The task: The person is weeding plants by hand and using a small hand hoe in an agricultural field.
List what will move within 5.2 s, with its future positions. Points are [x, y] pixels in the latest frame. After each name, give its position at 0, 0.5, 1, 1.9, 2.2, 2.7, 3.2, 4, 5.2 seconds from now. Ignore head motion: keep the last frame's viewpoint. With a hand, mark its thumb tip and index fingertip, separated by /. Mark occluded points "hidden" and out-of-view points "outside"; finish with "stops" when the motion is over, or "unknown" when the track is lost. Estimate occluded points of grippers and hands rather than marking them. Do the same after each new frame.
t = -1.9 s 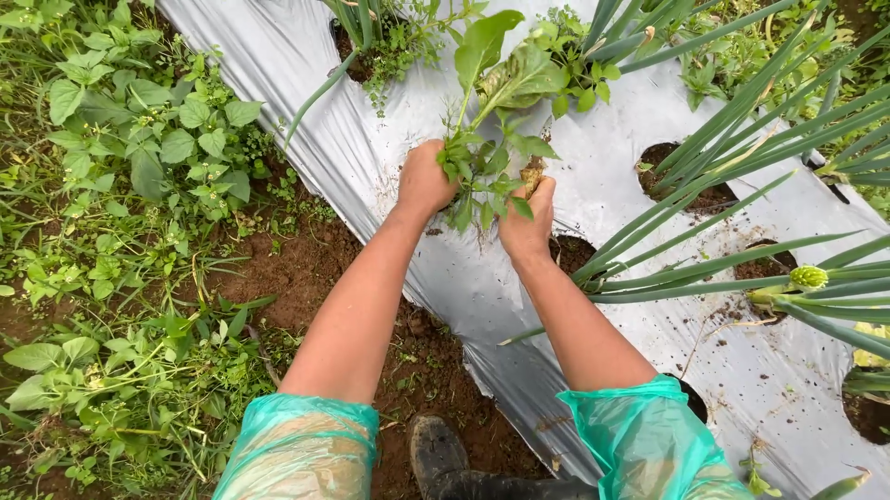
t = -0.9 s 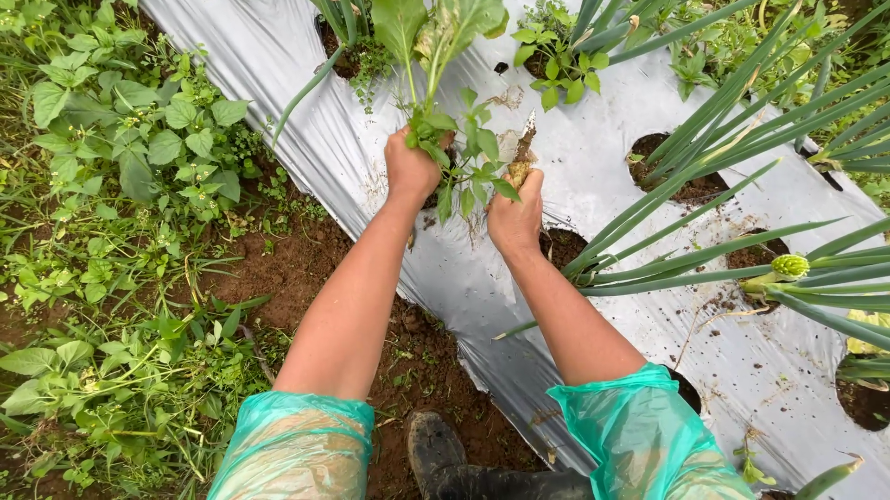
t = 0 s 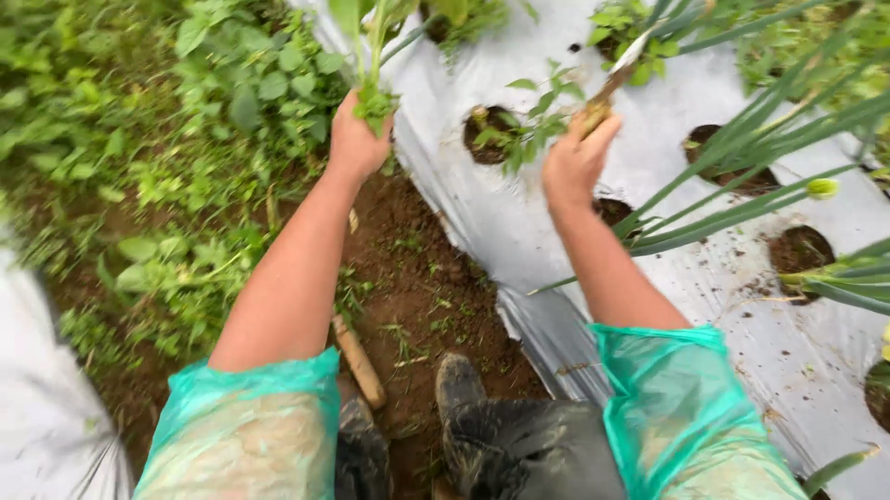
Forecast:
small knife with yellowish handle: [606, 92] [332, 130] [224, 230] [248, 268] [241, 275] [146, 302] [104, 322] [127, 306] [104, 299]
broad-leaved plant bunch with a yellowed leaf: [370, 49] [242, 79] [183, 227] [213, 238] stops
left hand: [393, 112]/[378, 92] [263, 163]/[245, 151] [213, 286]/[199, 283] [189, 282]/[138, 282] [200, 292]/[196, 291] [120, 335]/[120, 330] [54, 376]/[52, 368] [47, 378]/[48, 369] [43, 375]/[44, 368]
right hand: [584, 122]/[586, 115] [337, 161]/[345, 169] [236, 259]/[247, 252] [261, 284]/[267, 269] [253, 296]/[256, 280] [160, 322]/[163, 317] [93, 353]/[118, 327] [122, 334]/[135, 324] [94, 326]/[105, 318]

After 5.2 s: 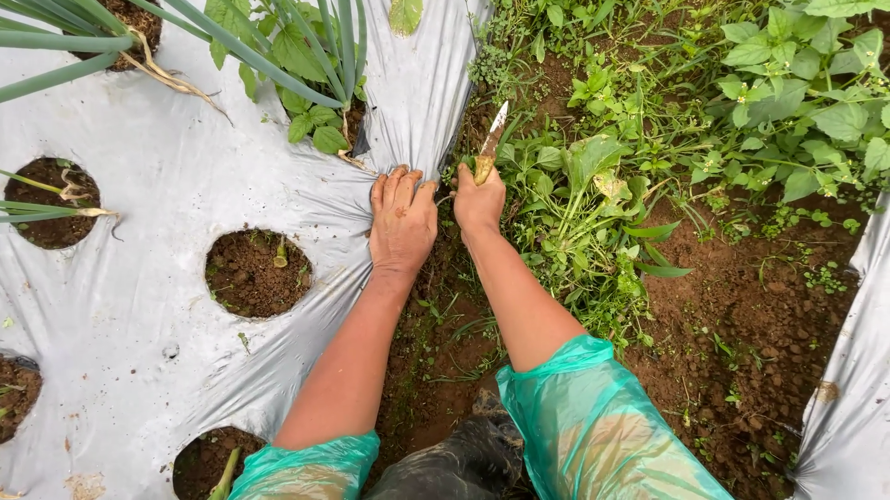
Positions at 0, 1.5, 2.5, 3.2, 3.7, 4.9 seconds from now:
small knife with yellowish handle: [487, 153] [471, 154] [441, 286] [558, 240] [616, 293] [681, 314]
hand hoe with wooden handle: [611, 369] [611, 369] [611, 369] [611, 369] [611, 369] [649, 340]
left hand: [430, 192]/[432, 185] [427, 193]/[432, 183] [426, 221]/[437, 207] [475, 227]/[471, 210] [555, 273]/[548, 267] [551, 273]/[569, 241]
right hand: [462, 168]/[467, 165] [444, 172]/[452, 175] [426, 307]/[436, 296] [535, 251]/[533, 249] [602, 277]/[600, 260] [616, 348]/[627, 348]

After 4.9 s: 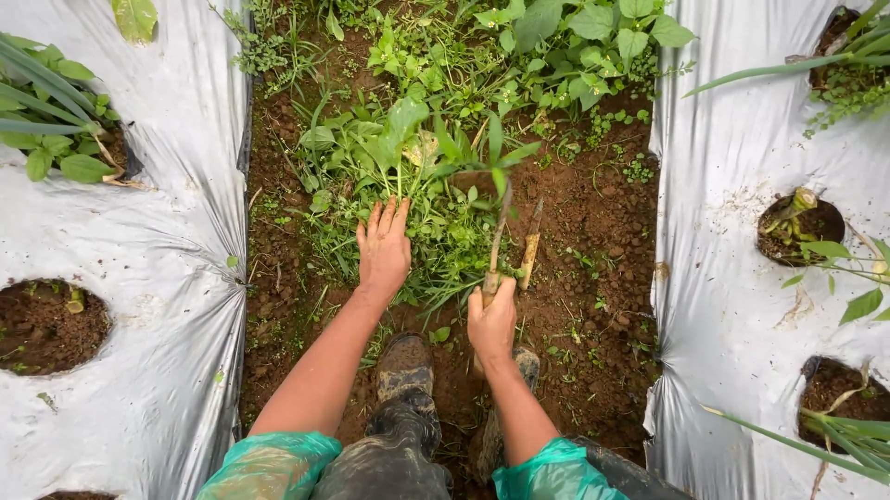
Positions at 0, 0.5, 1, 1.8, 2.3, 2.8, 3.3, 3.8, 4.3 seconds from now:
hand hoe with wooden handle: [492, 275] [533, 204] [498, 166] [524, 132] [507, 135] [494, 141] [430, 168] [468, 159] [461, 152]
left hand: [399, 240]/[406, 205] [406, 222]/[401, 190] [405, 219]/[384, 171] [407, 220]/[375, 170] stops
right hand: [474, 292]/[487, 290] [526, 213]/[542, 202] [492, 171]/[488, 170] [520, 140]/[515, 138] [500, 145]/[496, 144] [490, 150]/[482, 150] [427, 186]/[422, 185] [465, 173]/[460, 173] [455, 165]/[451, 164]

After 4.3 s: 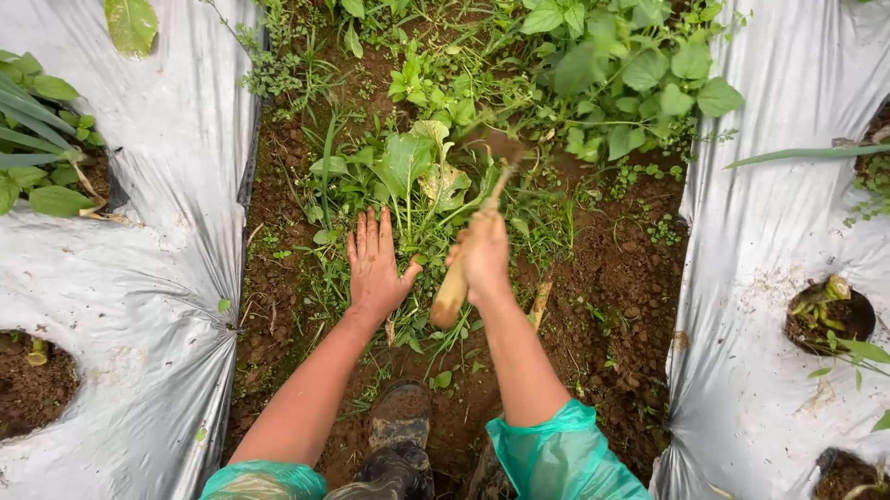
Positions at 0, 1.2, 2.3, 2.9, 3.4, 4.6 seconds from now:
hand hoe with wooden handle: [489, 207] [453, 231] [433, 202] [427, 235] [467, 217] [462, 273]
right hand: [480, 216]/[474, 211] [446, 248]/[443, 240] [431, 207]/[422, 208] [423, 250]/[423, 243] [463, 219]/[459, 216] [466, 290]/[460, 280]

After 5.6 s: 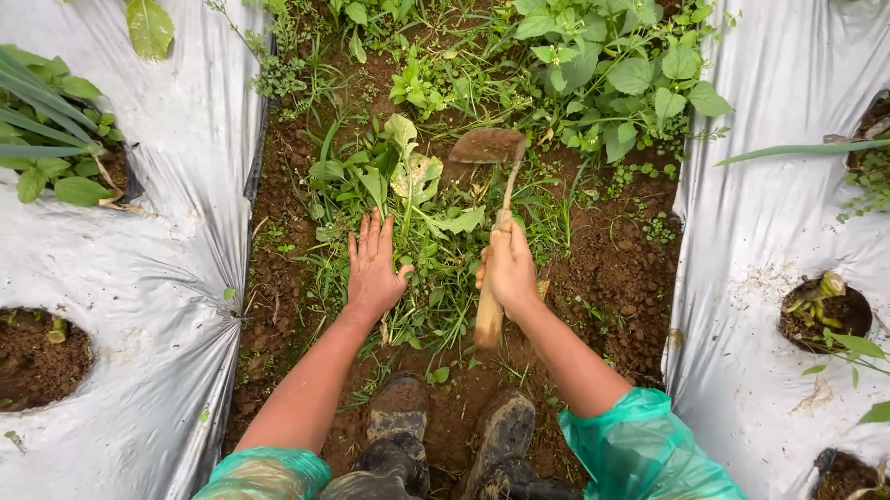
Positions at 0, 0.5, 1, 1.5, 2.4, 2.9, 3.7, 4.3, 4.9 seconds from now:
hand hoe with wooden handle: [503, 219] [486, 175] [445, 174] [433, 192] [410, 224] [483, 281] [433, 243] [471, 179] [485, 170]
broad-leaved plant bunch with a yellowed leaf: [400, 175] [400, 175] [400, 175] [400, 175] [420, 197] [470, 221] [457, 223] stops
pile of pulled weeds: [421, 242] [421, 242] [421, 242] [421, 242] [421, 242] [409, 228] [394, 233] [409, 235] [409, 235]
left hand: [414, 265]/[391, 216] [408, 269]/[402, 229] [446, 318]/[410, 243] [411, 317]/[414, 265] [398, 311]/[399, 266] [398, 296]/[420, 266] [388, 298]/[405, 279] [399, 307]/[406, 264] [399, 304]/[395, 265]
right hand: [494, 239]/[484, 235] [480, 182]/[474, 179] [435, 182]/[435, 178] [422, 202]/[427, 197] [395, 234]/[398, 230] [477, 300]/[470, 284] [426, 257]/[419, 248] [464, 194]/[468, 177] [471, 184]/[478, 176]

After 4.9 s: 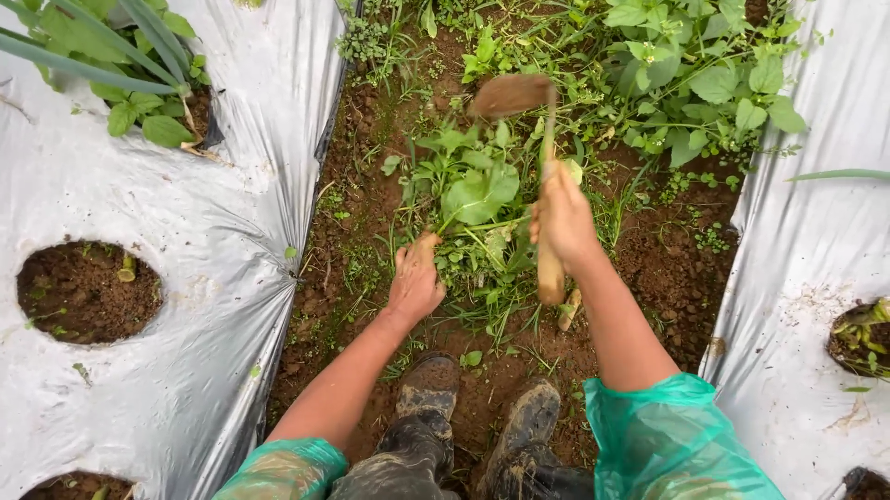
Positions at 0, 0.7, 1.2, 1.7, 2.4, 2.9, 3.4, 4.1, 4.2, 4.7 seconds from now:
small knife with yellowish handle: [572, 303] [572, 303] [572, 303] [572, 303] [572, 303] [572, 298] [617, 309] stops
hand hoe with wooden handle: [548, 160] [591, 211] [595, 245] [573, 280] [498, 300] [495, 301] [504, 303] [512, 295] [528, 284] [533, 176]
broad-leaved plant bunch with a yellowed leaf: [489, 199] [489, 199] [489, 199] [489, 199] [489, 199] [489, 199] [489, 199] [497, 198] [504, 199] [474, 178]
pile of pulled weeds: [476, 215] [485, 216] [479, 213] [489, 209] [489, 209] [489, 209] [489, 209] [473, 206] [472, 203] [457, 204]
left hand: [438, 285]/[440, 246] [465, 259]/[454, 201] [497, 260]/[461, 199] [496, 258]/[459, 203] [491, 255]/[455, 201] [490, 255]/[454, 202] [488, 252]/[453, 202] [461, 256]/[446, 204] [463, 259]/[447, 204] [457, 256]/[401, 247]
right hand: [548, 172]/[549, 165] [594, 225]/[597, 213] [601, 258]/[597, 247] [580, 296]/[579, 284] [500, 312]/[514, 297] [556, 314]/[565, 303] [488, 316]/[516, 296] [500, 314]/[517, 287] [515, 301]/[533, 275] [524, 195]/[539, 162]

